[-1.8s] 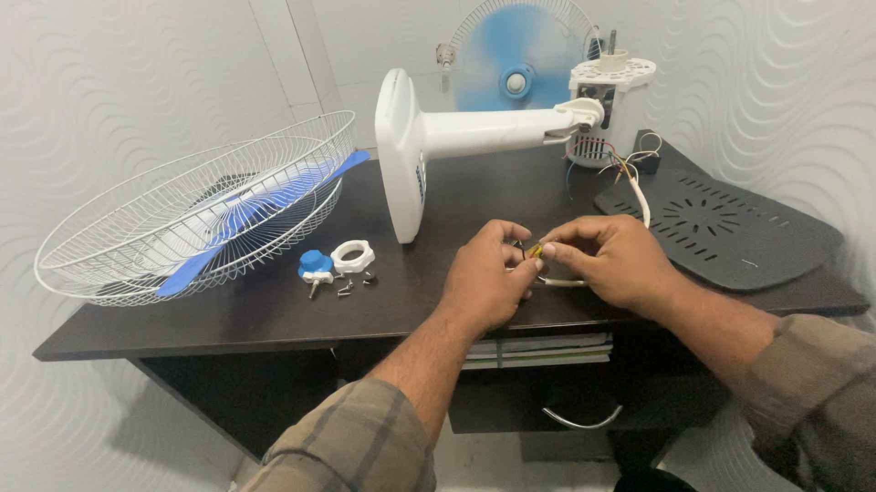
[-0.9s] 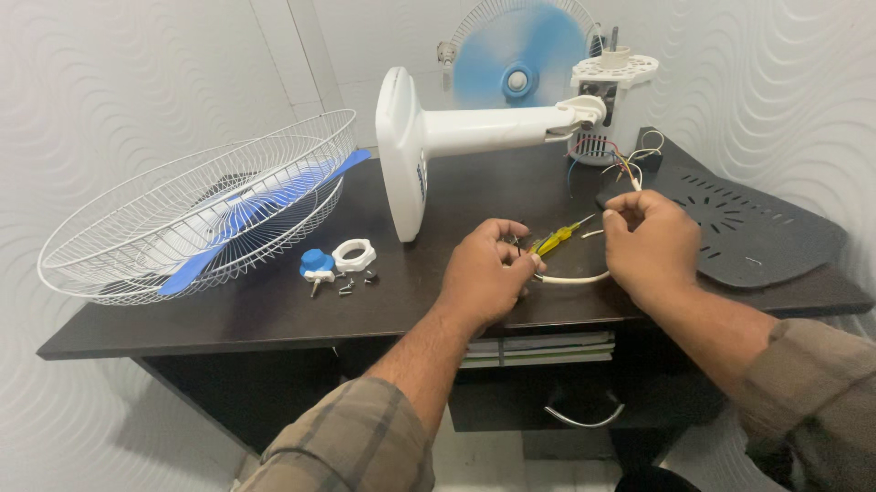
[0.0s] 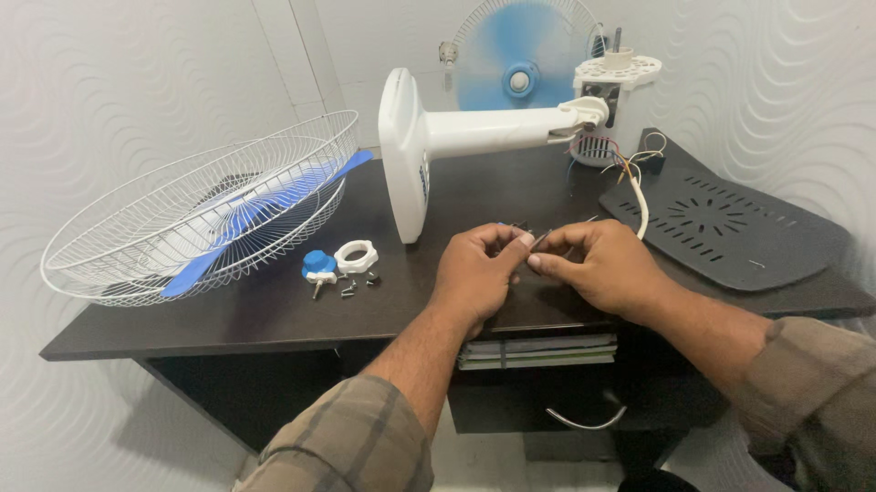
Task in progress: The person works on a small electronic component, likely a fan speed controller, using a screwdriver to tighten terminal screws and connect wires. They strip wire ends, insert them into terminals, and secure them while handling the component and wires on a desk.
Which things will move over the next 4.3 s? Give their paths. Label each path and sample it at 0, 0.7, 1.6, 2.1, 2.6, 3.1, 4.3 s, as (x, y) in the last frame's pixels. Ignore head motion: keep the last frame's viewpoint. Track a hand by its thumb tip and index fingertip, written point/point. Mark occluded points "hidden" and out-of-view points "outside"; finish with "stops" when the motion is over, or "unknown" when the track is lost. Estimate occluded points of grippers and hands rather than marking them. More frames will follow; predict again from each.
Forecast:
white cable with coloured wires: (643, 216) (565, 276) (563, 287) (567, 285) (567, 286) (570, 289) (576, 291)
speed switch with blue buttons: (509, 249) (509, 251) (507, 252) (518, 238) (509, 243) (503, 248) (528, 253)
left hand: (529, 240)/(532, 248) (529, 254)/(527, 240) (538, 247)/(538, 252) (516, 239)/(521, 248) (520, 241)/(515, 238) (517, 232)/(512, 221) (523, 226)/(509, 243)
right hand: (533, 262)/(532, 257) (543, 250)/(537, 250) (527, 263)/(536, 270) (528, 256)/(526, 271) (530, 251)/(534, 271) stops

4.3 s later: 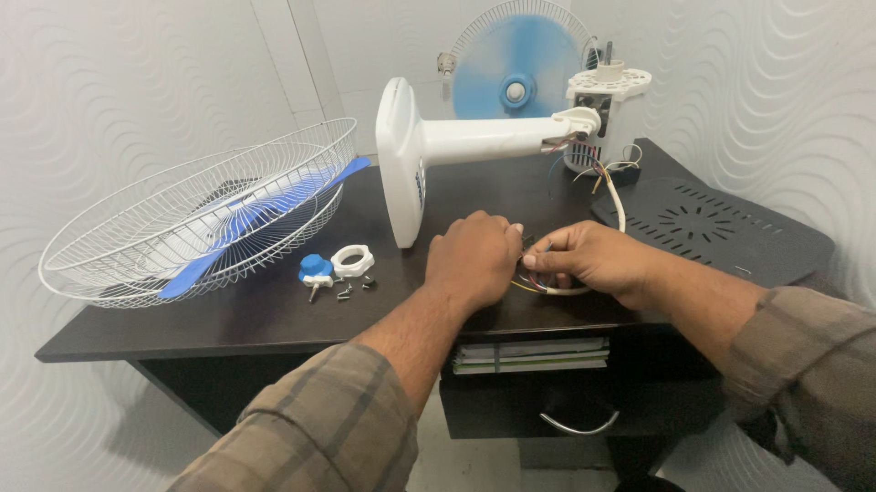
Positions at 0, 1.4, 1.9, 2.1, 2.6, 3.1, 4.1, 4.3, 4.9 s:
speed switch with blue buttons: (521, 254) (504, 253) (508, 254) (501, 251) (498, 253) (498, 254) (504, 247) (505, 248) (516, 249)
left hand: (516, 228)/(503, 245) (487, 203)/(504, 230) (503, 238)/(504, 235) (536, 251)/(517, 222) (514, 252)/(515, 245) (516, 258)/(513, 252) (523, 247)/(522, 238) (524, 262)/(523, 252) (533, 263)/(509, 266)

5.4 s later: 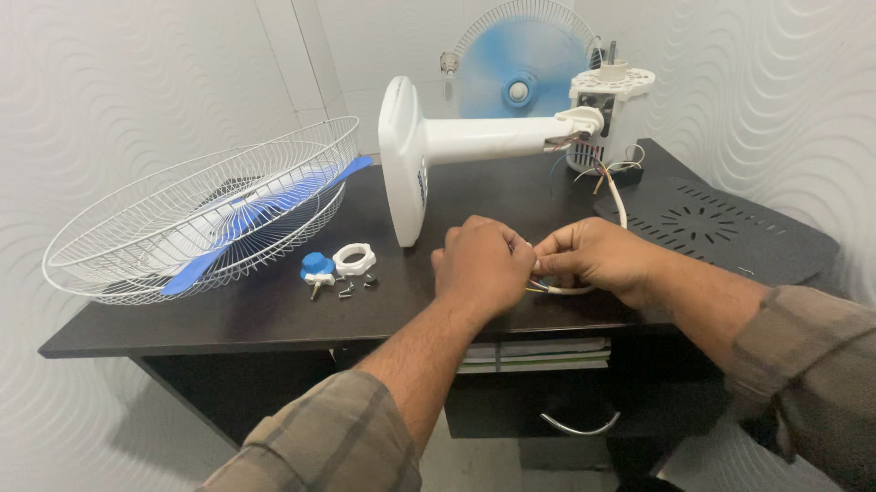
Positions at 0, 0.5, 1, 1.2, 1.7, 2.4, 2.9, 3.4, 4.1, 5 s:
left hand: (527, 253)/(518, 261) (502, 214)/(509, 226) (527, 244)/(528, 249) (519, 238)/(527, 242) (527, 237)/(533, 242) (518, 253)/(520, 250) (554, 263)/(512, 221) (544, 266)/(522, 269) (526, 277)/(519, 281) (527, 280)/(515, 287)
right hand: (533, 267)/(530, 272) (529, 265)/(531, 271) (531, 264)/(533, 270) (531, 263)/(534, 271) (531, 264)/(537, 271) (534, 248)/(528, 262) (535, 246)/(533, 254) (538, 250)/(538, 250) (539, 254)/(538, 263) (541, 257)/(538, 261)

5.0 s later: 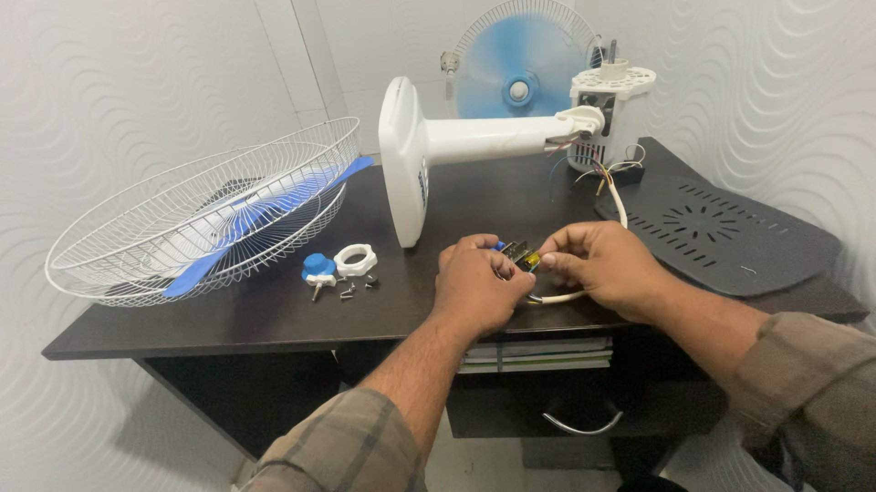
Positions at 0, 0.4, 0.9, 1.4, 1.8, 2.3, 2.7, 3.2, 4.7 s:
right hand: (543, 260)/(541, 263) (541, 257)/(545, 260) (549, 245)/(564, 273) (551, 263)/(532, 251) (550, 268)/(542, 259) (549, 259)/(556, 269) (552, 270)/(545, 246) (550, 265)/(553, 267) (558, 251)/(559, 259)

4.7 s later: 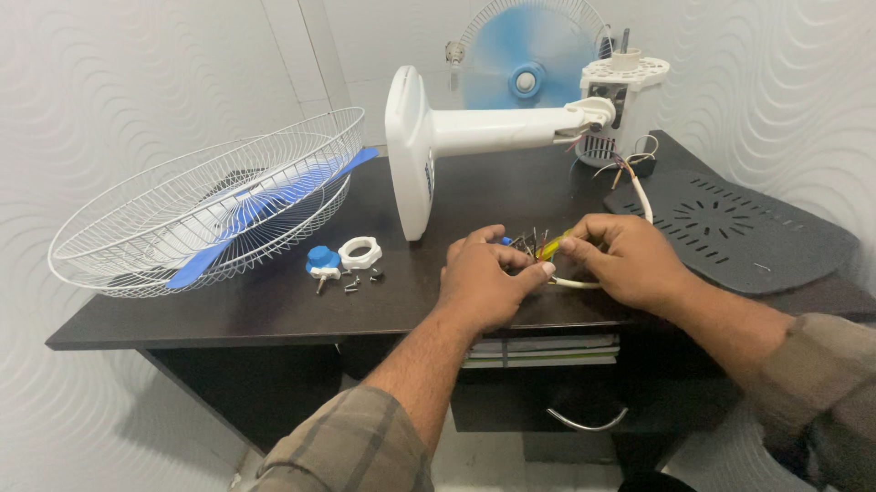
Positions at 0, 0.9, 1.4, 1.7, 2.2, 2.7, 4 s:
small white wire sleeve: hidden hidden (600, 234) (600, 234) (602, 236) (601, 205) (561, 213)
left hand: (551, 276)/(533, 276) (551, 279)/(536, 287) (549, 272)/(536, 278) (550, 270)/(538, 266) (545, 263)/(539, 266) (537, 258)/(532, 250) (538, 252)/(540, 241)
right hand: (565, 245)/(565, 254) (558, 251)/(559, 253) (632, 190)/(629, 181) (620, 241)/(636, 233) (618, 238)/(630, 239) (602, 205)/(593, 192) (573, 207)/(567, 210)

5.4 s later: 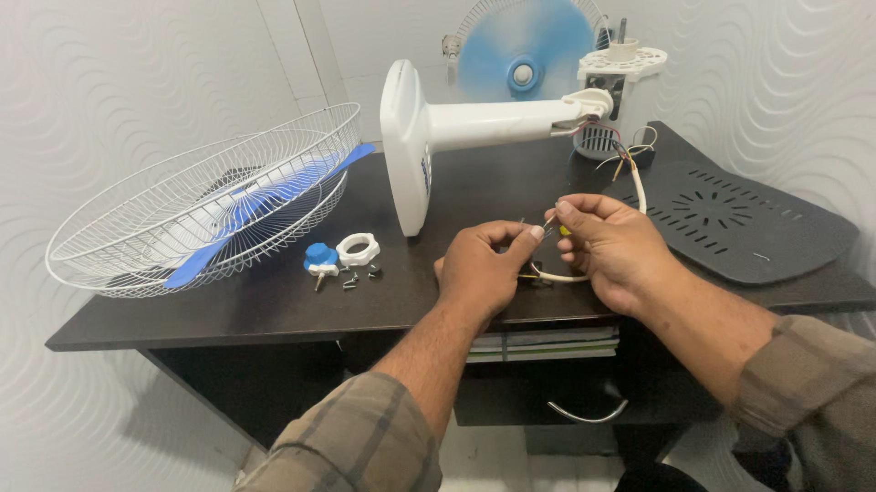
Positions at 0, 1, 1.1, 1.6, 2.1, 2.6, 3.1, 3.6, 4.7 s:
small white wire sleeve: (554, 215) (547, 225) (545, 226) (542, 231) (539, 231) (538, 218) (529, 206) (528, 209) (527, 218)
left hand: (540, 234)/(537, 240) (537, 236)/(536, 242) (538, 235)/(537, 242) (537, 235)/(536, 243) (529, 243)/(527, 247) (529, 242)/(524, 246) (518, 230)/(515, 234) (520, 231)/(522, 233) (521, 236)/(526, 239)
right hand: (564, 205)/(560, 208) (555, 218)/(553, 208) (555, 217)/(554, 208) (550, 221)/(548, 213) (552, 222)/(550, 215) (539, 222)/(534, 211) (546, 227)/(547, 206) (525, 232)/(535, 231) (527, 225)/(519, 232)

